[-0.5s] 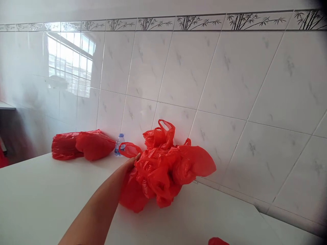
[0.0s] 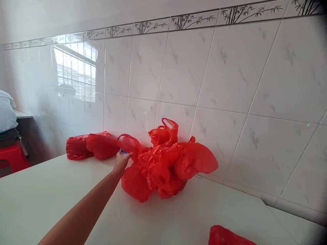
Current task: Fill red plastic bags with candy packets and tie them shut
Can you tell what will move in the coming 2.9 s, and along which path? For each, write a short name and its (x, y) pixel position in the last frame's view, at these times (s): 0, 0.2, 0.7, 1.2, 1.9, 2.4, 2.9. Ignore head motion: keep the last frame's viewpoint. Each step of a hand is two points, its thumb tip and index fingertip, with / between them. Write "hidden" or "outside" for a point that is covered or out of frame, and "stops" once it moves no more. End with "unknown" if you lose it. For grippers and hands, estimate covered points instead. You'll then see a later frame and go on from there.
red plastic bag: (227, 237) (227, 237) outside outside outside outside outside
left hand: (132, 150)/(129, 147) (132, 164)/(125, 152) outside/(227, 242) (221, 200)/(217, 195) outside/(272, 217) outside outside

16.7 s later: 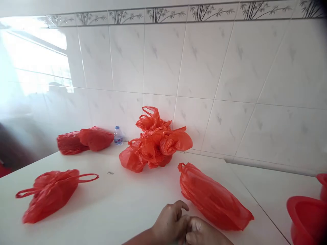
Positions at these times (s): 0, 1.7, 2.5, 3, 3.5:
red plastic bag: (214, 199) (209, 204) (210, 208) (212, 215) (218, 217)
left hand: (183, 219)/(187, 212) (199, 217)/(205, 209) (187, 190)/(187, 178) (185, 185)/(186, 184) (185, 186)/(188, 185)
right hand: (184, 240)/(181, 238) outside outside unknown

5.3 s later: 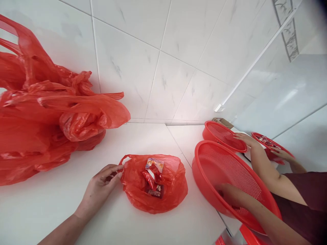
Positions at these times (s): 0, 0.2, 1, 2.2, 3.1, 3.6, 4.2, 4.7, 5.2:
red plastic bag: (155, 185) (155, 185) (154, 188) (131, 193) (136, 185) (137, 184) (139, 185) (139, 182) (148, 175)
left hand: (122, 173)/(125, 168) (122, 174)/(126, 169) (123, 172)/(126, 168) (138, 168)/(146, 157) (125, 159)/(134, 162) (119, 160)/(126, 161) (137, 156)/(128, 161) (128, 160)/(135, 164) (137, 200)/(133, 212)
right hand: (220, 189)/(224, 191) (218, 174)/(221, 176) (182, 190)/(169, 178) unknown

